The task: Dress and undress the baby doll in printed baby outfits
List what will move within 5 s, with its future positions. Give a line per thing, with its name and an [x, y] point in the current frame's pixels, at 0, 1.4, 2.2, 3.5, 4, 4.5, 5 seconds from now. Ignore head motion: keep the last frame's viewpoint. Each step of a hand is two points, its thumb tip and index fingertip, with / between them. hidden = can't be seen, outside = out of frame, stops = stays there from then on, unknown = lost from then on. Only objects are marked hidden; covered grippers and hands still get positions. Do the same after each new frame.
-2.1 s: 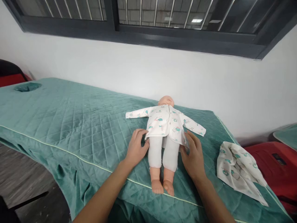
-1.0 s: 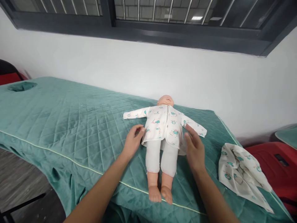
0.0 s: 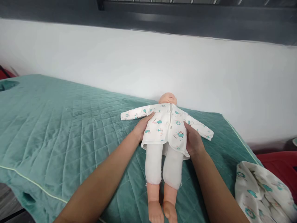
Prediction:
white printed baby pants: [262, 193] [262, 193] [262, 193] [256, 197] [251, 194] outside hidden
left hand: [155, 113]/[161, 115] [122, 109]/[120, 106] [163, 145]/[173, 124] [121, 132]/[121, 132] [137, 149]/[139, 145] unknown

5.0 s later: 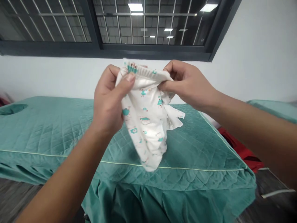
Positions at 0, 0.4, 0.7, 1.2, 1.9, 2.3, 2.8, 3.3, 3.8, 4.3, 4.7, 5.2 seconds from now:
white printed baby pants: [145, 113] [143, 128] [152, 134] [152, 132] [155, 145] [149, 144] [150, 140] [153, 149] [155, 156] [156, 143] [154, 134] [152, 129]
left hand: [134, 75]/[132, 78] [125, 73]/[126, 77] [154, 103]/[151, 95] [160, 98]/[160, 109] [162, 129]/[165, 128] [155, 122]/[159, 122] [154, 118]/[158, 118] [165, 132]/[164, 134] [166, 144]/[163, 143] [162, 135]/[164, 128] [160, 122]/[161, 117] [155, 119]/[153, 120]
right hand: [156, 86]/[161, 81] [154, 97]/[158, 93] [147, 92]/[154, 96] [160, 104]/[159, 112] [163, 105]/[157, 112] [153, 127]/[150, 127] [153, 137]/[147, 132] [162, 136]/[159, 136] [164, 146]/[162, 140] [169, 136]/[170, 131] [169, 124]/[168, 122] [154, 122]/[155, 121]

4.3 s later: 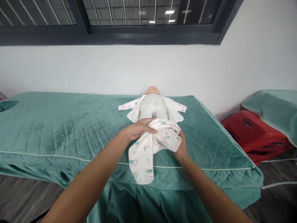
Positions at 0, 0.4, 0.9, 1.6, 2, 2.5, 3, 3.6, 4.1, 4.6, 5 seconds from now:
white printed baby pants: [152, 142] [150, 132] [147, 132] [148, 128] [149, 129] [148, 128] [151, 128] [159, 140] [154, 146] [154, 145] [153, 143]
left hand: [159, 133]/[162, 125] [158, 117]/[159, 112] [152, 115]/[150, 116] [147, 112]/[147, 112] [147, 116]/[150, 113] [146, 116]/[146, 114] [145, 112]/[148, 114] [150, 129]/[152, 128] [145, 147]/[143, 150] [145, 143]/[144, 148] [141, 135]/[141, 138]
right hand: [167, 133]/[169, 128] [168, 119]/[167, 117] [151, 118]/[153, 116] [150, 113]/[149, 112] [149, 117]/[146, 116] [148, 121]/[145, 117] [151, 118]/[148, 116] [150, 130]/[151, 126] [151, 135]/[151, 135] [151, 132]/[151, 132] [149, 129]/[155, 128]

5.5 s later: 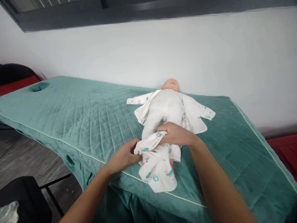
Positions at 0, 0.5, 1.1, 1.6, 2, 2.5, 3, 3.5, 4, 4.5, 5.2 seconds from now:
white printed baby jacket: [143, 107] [143, 107] [143, 107] [143, 107] [143, 107] [143, 107] [147, 104] [143, 105] [143, 103] [143, 100] [144, 99]
white printed baby pants: [156, 159] [152, 146] [156, 140] [156, 143] [157, 140] [158, 140] [159, 141] stops
left hand: [143, 156]/[142, 149] [141, 131]/[140, 127] [142, 123]/[138, 122] [145, 136]/[143, 145] [144, 126]/[142, 133] [140, 118]/[141, 124] [149, 101]/[147, 101] [140, 96]/[139, 102] [138, 99]/[135, 101] [151, 115]/[147, 118] [152, 114]/[149, 116]
right hand: [155, 143]/[164, 139] [155, 139]/[155, 137] [158, 124]/[157, 125] [153, 137]/[152, 131] [159, 132]/[157, 130] [155, 124]/[157, 125] [160, 117]/[159, 119] [159, 117]/[158, 122] [184, 105]/[184, 116] [183, 125]/[188, 132] [199, 113]/[200, 118]

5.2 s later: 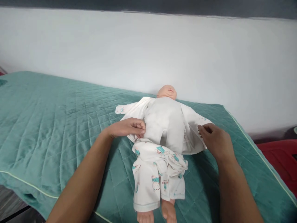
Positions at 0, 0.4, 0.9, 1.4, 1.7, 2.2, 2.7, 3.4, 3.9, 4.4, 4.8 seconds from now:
white printed baby pants: [159, 170] [159, 171] [159, 172] [155, 181] [155, 181] [155, 177] [159, 163] [160, 158] stops
left hand: [147, 132]/[143, 134] [144, 142]/[142, 140] [143, 144]/[146, 144] [146, 159]/[150, 159] [141, 166]/[147, 162] [144, 158]/[147, 153] [146, 134]/[141, 129] [146, 126]/[142, 123] [144, 133]/[142, 129] [144, 134]/[144, 132] [144, 135]/[144, 132]
right hand: [200, 127]/[200, 132] [194, 133]/[200, 132] [183, 128]/[183, 131] [155, 170]/[160, 169] [156, 179]/[157, 170] [156, 166]/[167, 166] [179, 138]/[175, 134] [180, 129]/[183, 123] [178, 128]/[180, 123] [180, 132]/[182, 132] [177, 141]/[180, 138]

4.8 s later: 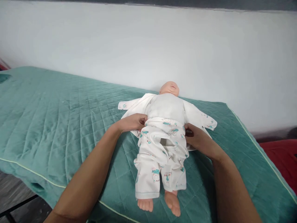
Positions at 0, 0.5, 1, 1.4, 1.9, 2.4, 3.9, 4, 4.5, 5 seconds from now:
white printed baby pants: [162, 153] [162, 153] [163, 150] [163, 149] [163, 149] [163, 150] [162, 146] stops
left hand: [147, 130]/[147, 127] [148, 128]/[148, 127] [150, 126]/[150, 126] [148, 124]/[146, 126] [145, 121]/[145, 119] [149, 119]/[147, 117] [146, 108]/[144, 110] [145, 107]/[143, 110] [150, 106]/[146, 108] [151, 108]/[150, 111]
right hand: [180, 136]/[182, 134] [179, 135]/[181, 133] [180, 130]/[177, 124] [182, 129]/[181, 125] [188, 124]/[189, 121] [186, 121]/[186, 122] [183, 124]/[185, 123] [185, 125]/[186, 123] [180, 126]/[181, 122] [182, 124]/[180, 121]

